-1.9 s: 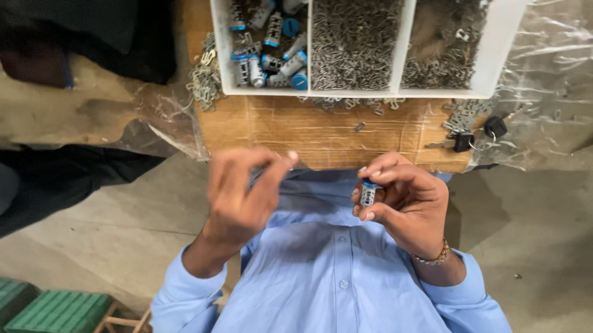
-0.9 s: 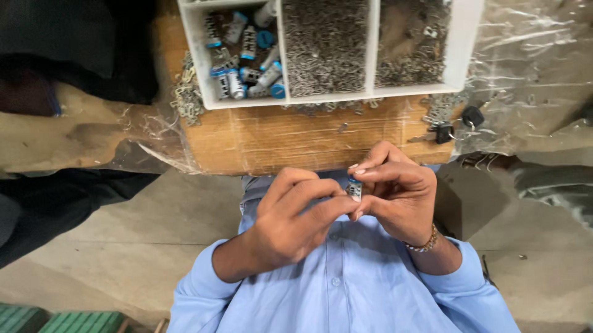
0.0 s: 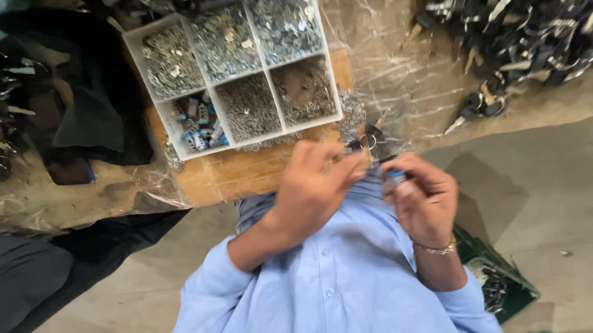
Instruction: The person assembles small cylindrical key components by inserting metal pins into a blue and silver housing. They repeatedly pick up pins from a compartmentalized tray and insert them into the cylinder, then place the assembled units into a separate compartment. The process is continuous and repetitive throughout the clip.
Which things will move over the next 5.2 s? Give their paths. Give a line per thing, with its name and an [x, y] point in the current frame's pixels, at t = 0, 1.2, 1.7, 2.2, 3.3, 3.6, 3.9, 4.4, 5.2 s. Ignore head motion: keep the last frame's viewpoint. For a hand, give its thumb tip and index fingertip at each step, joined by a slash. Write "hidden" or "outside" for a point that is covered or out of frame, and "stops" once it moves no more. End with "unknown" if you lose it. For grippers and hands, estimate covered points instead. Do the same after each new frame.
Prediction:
blue and silver lock cylinder: hidden hidden hidden hidden [282, 100] [280, 104] [282, 112] [279, 116] [278, 101]
left hand: [354, 174]/[360, 156] [195, 138]/[176, 118] [214, 127]/[213, 119] [200, 125]/[193, 109] [242, 114]/[234, 109] [244, 116]/[232, 105] [256, 114]/[243, 106] [255, 123]/[242, 119] [244, 107]/[237, 92]
right hand: [404, 189]/[399, 169] [299, 171]/[295, 140] [286, 144]/[284, 129] [274, 124]/[265, 106] [290, 101]/[287, 83] [281, 123]/[283, 94] [282, 128]/[283, 98] [279, 131]/[279, 106] [281, 119]/[279, 90]

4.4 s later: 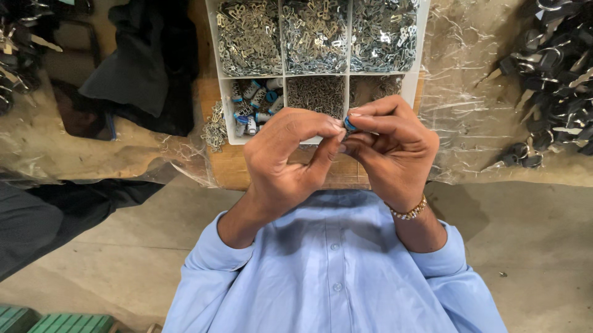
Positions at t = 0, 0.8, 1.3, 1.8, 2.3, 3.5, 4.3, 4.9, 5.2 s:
blue and silver lock cylinder: [348, 126] [349, 109] [344, 109] [342, 114] [352, 101] [350, 102] [356, 99] [349, 109] [343, 116]
left hand: [338, 134]/[331, 129] [325, 112]/[327, 97] [330, 115]/[326, 108] [335, 116]/[330, 110] [325, 105]/[319, 101] [323, 108]/[314, 103] [326, 110]/[320, 105] [339, 112]/[335, 105] [341, 122]/[331, 114]
right hand: [342, 140]/[354, 117] [345, 127]/[356, 100] [343, 124]/[354, 102] [341, 127]/[351, 109] [347, 120]/[360, 88] [348, 121]/[360, 92] [352, 115]/[366, 88] [346, 120]/[360, 102] [341, 124]/[357, 111]

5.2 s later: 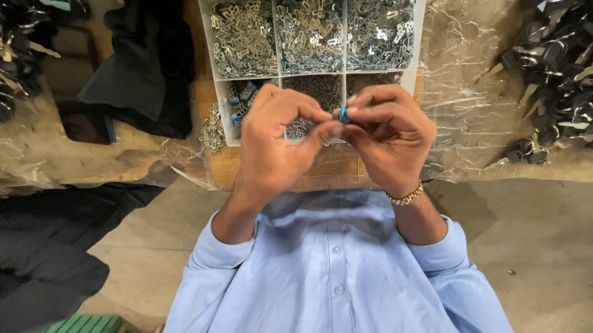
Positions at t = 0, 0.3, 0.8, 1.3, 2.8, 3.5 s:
blue and silver lock cylinder: [341, 116] [353, 97] [346, 109] [322, 108] [447, 171] [364, 210]
left hand: [338, 121]/[328, 113] [330, 107]/[321, 106] [339, 110]/[331, 106] [289, 90]/[275, 91] [402, 179]/[414, 158] [329, 189]/[326, 169]
right hand: [339, 123]/[355, 109] [347, 113]/[364, 85] [343, 120]/[360, 108] [320, 124]/[324, 97] [431, 181]/[460, 161] [356, 224]/[368, 203]

